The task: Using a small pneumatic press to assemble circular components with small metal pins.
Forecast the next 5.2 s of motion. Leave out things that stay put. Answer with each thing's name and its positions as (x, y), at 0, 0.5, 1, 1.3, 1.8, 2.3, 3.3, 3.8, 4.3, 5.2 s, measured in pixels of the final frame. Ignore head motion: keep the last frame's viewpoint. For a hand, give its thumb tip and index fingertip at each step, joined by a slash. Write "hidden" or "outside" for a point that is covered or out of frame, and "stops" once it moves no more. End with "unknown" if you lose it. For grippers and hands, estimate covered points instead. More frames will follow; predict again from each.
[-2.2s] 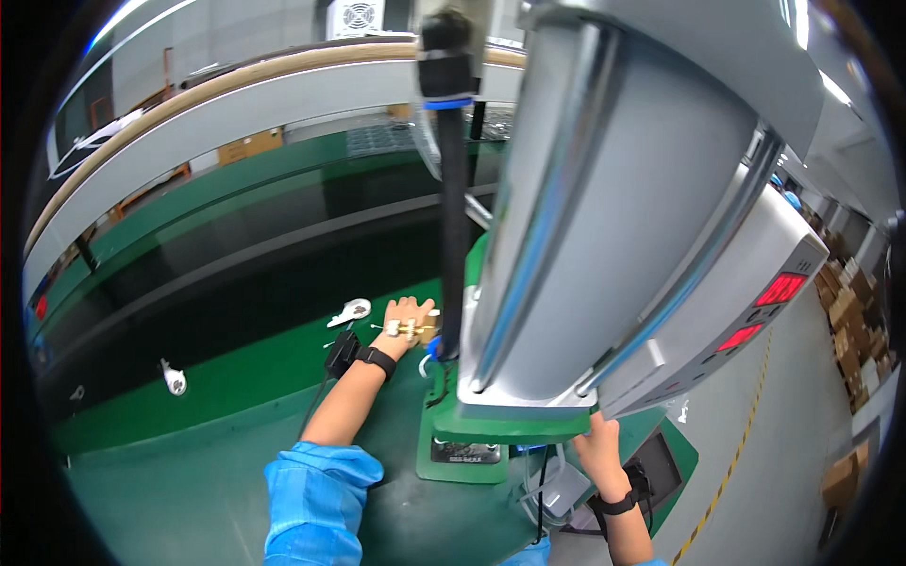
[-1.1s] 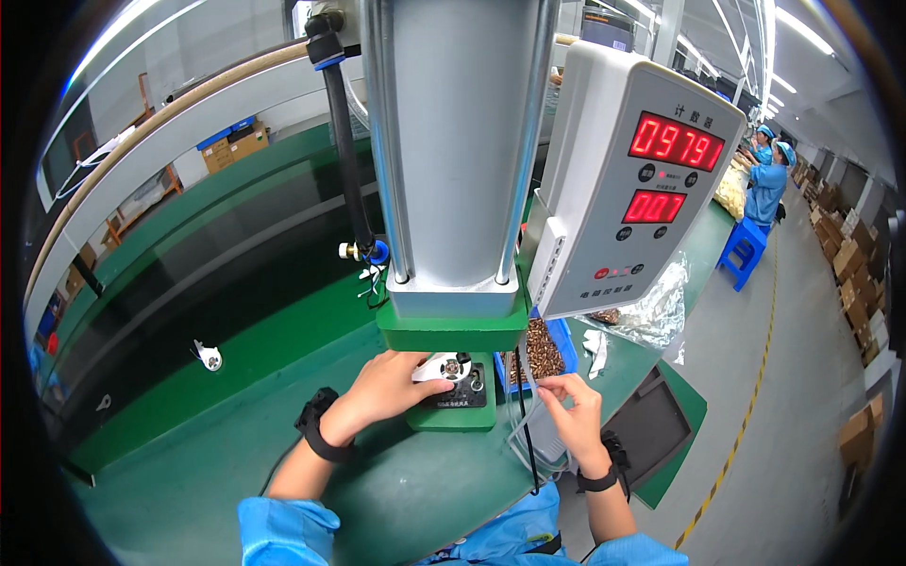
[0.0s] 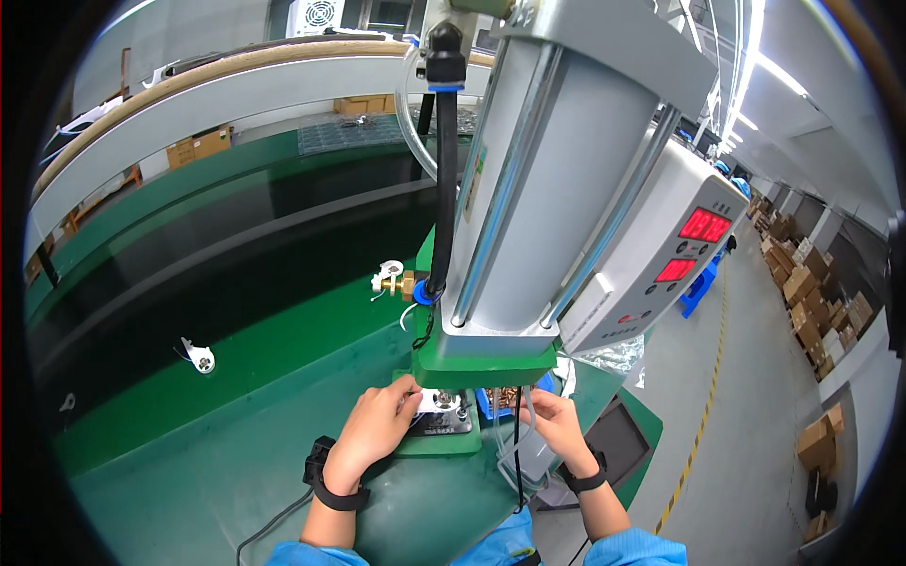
white round plastic component: (437, 400) (440, 399) (437, 406) (415, 410) (420, 417) (305, 318) hidden hidden hidden hidden
white round plastic component: (200, 358) (200, 358) (200, 358) (200, 358) (200, 358) (231, 319) (450, 417) (446, 411) (430, 414) (424, 418)
left hand: (418, 396)/(416, 393) (422, 396)/(420, 394) (418, 398)/(416, 395) (400, 406)/(398, 399) (404, 407)/(405, 404) (276, 319)/(277, 311) (409, 405)/(391, 415) (410, 399)/(392, 410) (392, 405)/(384, 406) (399, 408)/(396, 392)
right hand: (515, 411)/(513, 404) (451, 398)/(449, 390) (511, 427)/(515, 407) (504, 403)/(504, 388) (495, 394)/(495, 388) (509, 411)/(511, 406) (538, 439)/(542, 433) (528, 447)/(532, 439) (503, 441)/(507, 438) (483, 426)/(484, 412)

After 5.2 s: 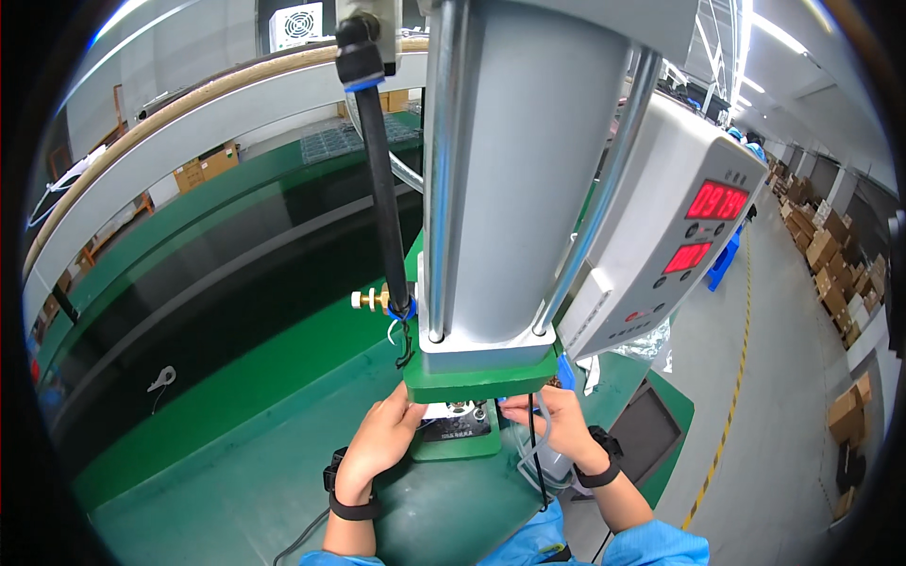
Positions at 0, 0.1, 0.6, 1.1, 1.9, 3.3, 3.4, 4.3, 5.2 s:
white round plastic component: (447, 410) (450, 409) (441, 414) (443, 411) (438, 403) (351, 319) stops
white round plastic component: (164, 378) (164, 378) (164, 378) (164, 378) (164, 378) (251, 342) (251, 342) (458, 443) (435, 441)
left hand: (424, 402)/(421, 386) (424, 402)/(422, 386) (423, 404)/(423, 387) (420, 404)/(418, 397) (421, 403)/(418, 402) (257, 359)/(250, 349) (261, 360)/(257, 350) (453, 417)/(439, 381) (445, 427)/(424, 400)
right hand: (507, 413)/(507, 400) (488, 408)/(488, 392) (463, 408)/(460, 389) (539, 419)/(548, 393) (526, 386)/(531, 379) (538, 384)/(536, 378) (530, 385)/(532, 380) (575, 428)/(580, 423) (545, 427)/(547, 422)

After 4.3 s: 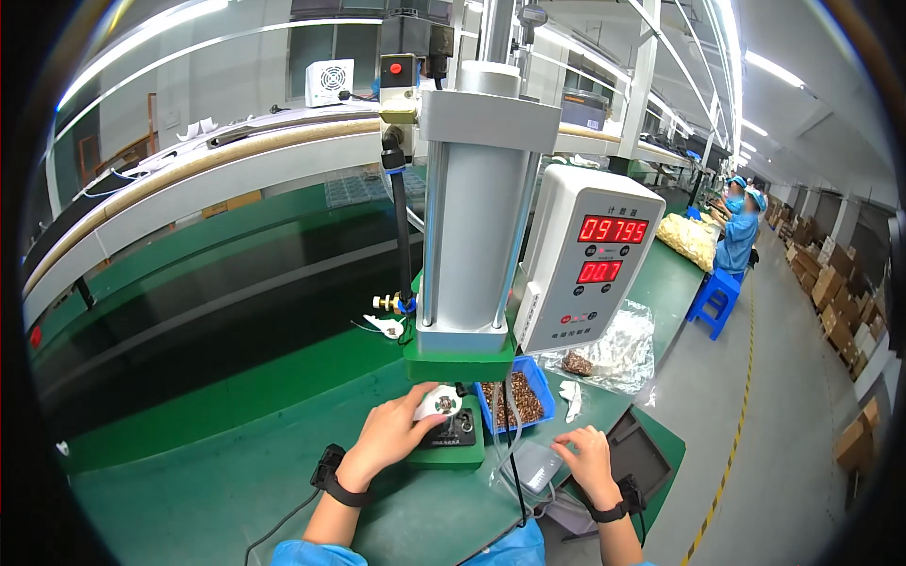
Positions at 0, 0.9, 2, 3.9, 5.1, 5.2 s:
white round plastic component: (440, 403) (414, 394) (440, 395) stops
left hand: (441, 415)/(433, 386) (435, 425)/(419, 403) (427, 422)/(420, 410) (420, 422)/(414, 410) stops
right hand: (553, 448)/(558, 444) (526, 445)/(527, 441) (467, 411)/(468, 399) (444, 405)/(442, 402) (522, 414)/(526, 389) (513, 435)/(521, 412)

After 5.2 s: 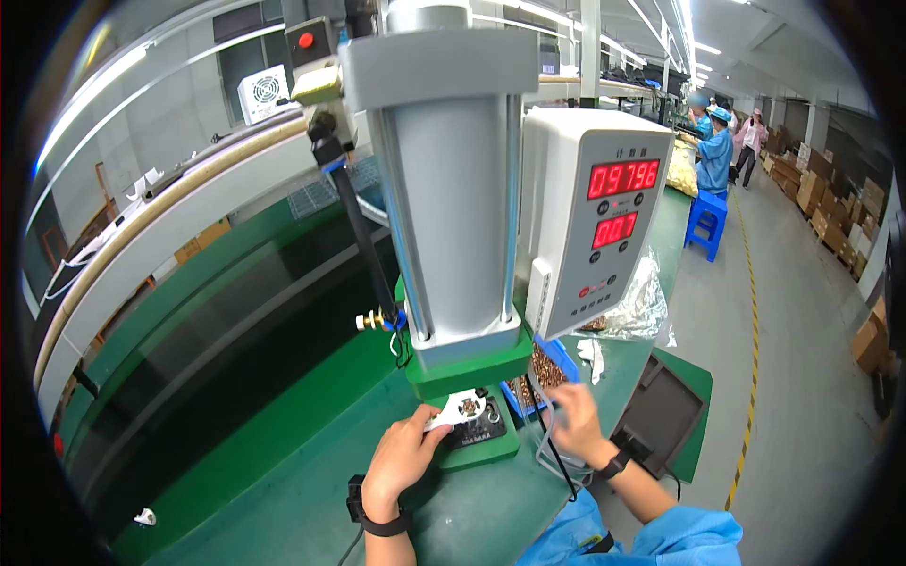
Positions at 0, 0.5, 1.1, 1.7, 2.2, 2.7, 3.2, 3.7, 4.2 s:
white round plastic component: (463, 408) (450, 412) (367, 392) hidden hidden hidden hidden hidden hidden
crumpled white tissue: (592, 357) (592, 357) (592, 357) (586, 360) (596, 361) (623, 349) (591, 368) (609, 351) (605, 353)
left hand: (447, 428)/(437, 418) (436, 424)/(429, 420) (358, 389)/(364, 401) (280, 424)/(271, 415) outside outside stops
right hand: (546, 412)/(549, 387) (557, 401)/(564, 380) (643, 404)/(649, 391) (589, 371)/(590, 346) (595, 361)/(599, 357) (625, 350)/(621, 344) (592, 371)/(597, 359) (609, 344)/(605, 344) (615, 343)/(607, 343)

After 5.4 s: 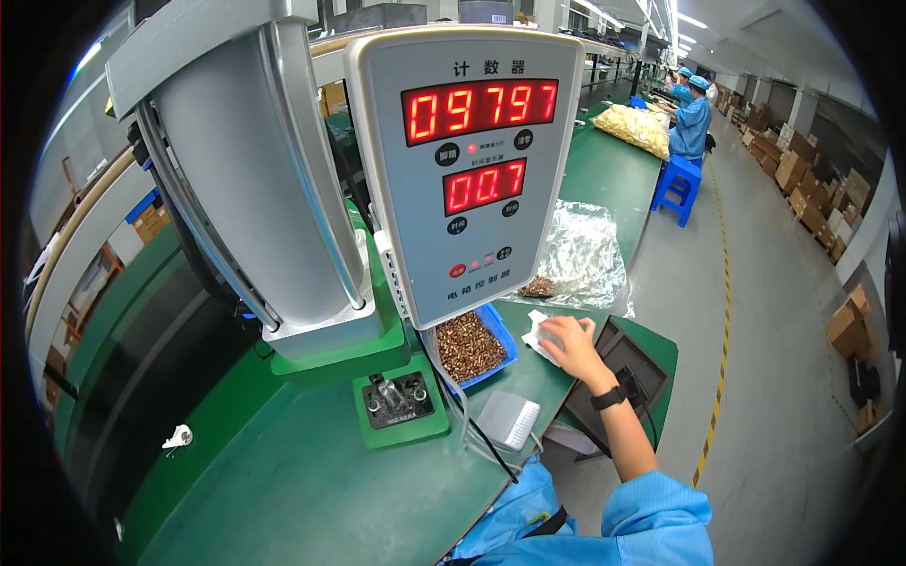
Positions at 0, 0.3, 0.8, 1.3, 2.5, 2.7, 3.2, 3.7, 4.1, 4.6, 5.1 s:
white round plastic component: (178, 437) (178, 437) (178, 437) (178, 437) (178, 437) (219, 383) (179, 378) hidden outside outside (305, 450)
crumpled white tissue: (538, 334) (543, 324) (541, 315) (575, 313) (569, 337) (526, 330) (515, 340) stops
left hand: outside outside outside outside (201, 437)/(186, 418) (231, 397)/(212, 375) (255, 371)/(241, 363) (258, 492)/(251, 483) (286, 557)/(261, 538) outside/(260, 536) (347, 432)/(327, 394)
right hand: (543, 345)/(542, 326) (541, 356)/(546, 329) (549, 333)/(544, 312) (574, 336)/(571, 312) (548, 372)/(549, 349) (537, 353)/(534, 331) (541, 324)/(535, 304) (562, 295)/(561, 291) (540, 306)/(539, 303) (497, 356)/(494, 345) (481, 353)/(485, 344)

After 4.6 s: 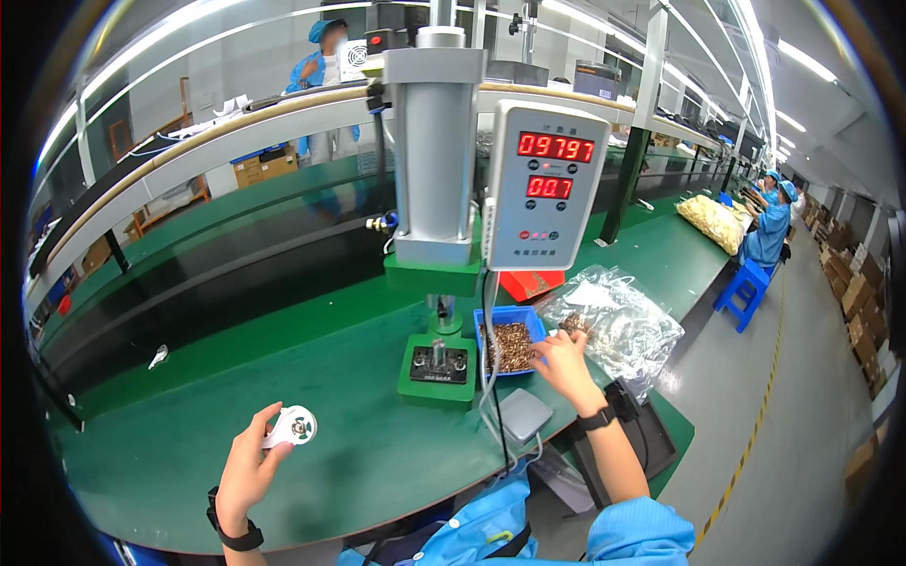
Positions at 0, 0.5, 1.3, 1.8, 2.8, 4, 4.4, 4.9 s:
white round plastic component: (293, 426) (363, 325) (416, 313) (425, 316) (413, 322) stops
left hand: (292, 447)/(279, 408) (399, 357)/(396, 327) (437, 354)/(428, 332) (438, 358)/(427, 333) (435, 359)/(421, 348) stops
right hand: (534, 362)/(534, 353) (521, 361)/(526, 355) (549, 352)/(551, 350) (535, 361)/(538, 352) (522, 385)/(524, 379) (452, 347)/(449, 339) (493, 348)/(489, 336) (518, 364)/(518, 346)

